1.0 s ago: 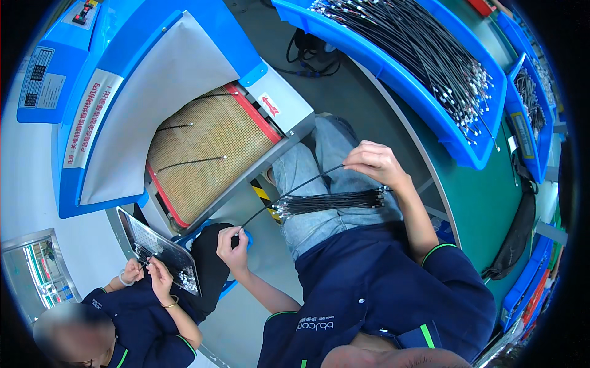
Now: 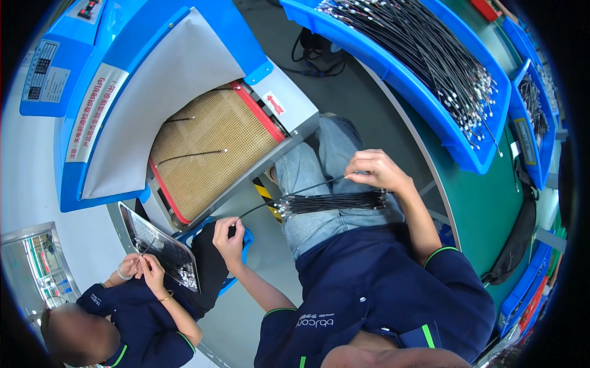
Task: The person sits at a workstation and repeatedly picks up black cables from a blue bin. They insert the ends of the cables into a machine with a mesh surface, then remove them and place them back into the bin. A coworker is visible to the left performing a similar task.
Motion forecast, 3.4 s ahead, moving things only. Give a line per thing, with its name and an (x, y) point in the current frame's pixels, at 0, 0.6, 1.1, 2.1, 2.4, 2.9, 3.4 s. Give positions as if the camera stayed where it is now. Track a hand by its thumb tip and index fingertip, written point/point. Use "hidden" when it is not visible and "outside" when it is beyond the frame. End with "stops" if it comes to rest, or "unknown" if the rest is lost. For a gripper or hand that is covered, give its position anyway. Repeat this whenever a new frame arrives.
black cable with metal ends: (289, 195) (231, 139) (223, 132) (217, 125) stops
left hand: (238, 220)/(235, 219) (194, 157)/(192, 156) (190, 146)/(187, 142) (343, 215)/(340, 203) (338, 208)/(335, 196) (340, 202)/(333, 185) (296, 193)/(291, 182)
right hand: (350, 177)/(349, 173) (285, 138)/(284, 133) (274, 134)/(273, 128) (335, 195)/(337, 194) (346, 200)/(346, 198) (330, 180)/(329, 175) (342, 191)/(343, 185)

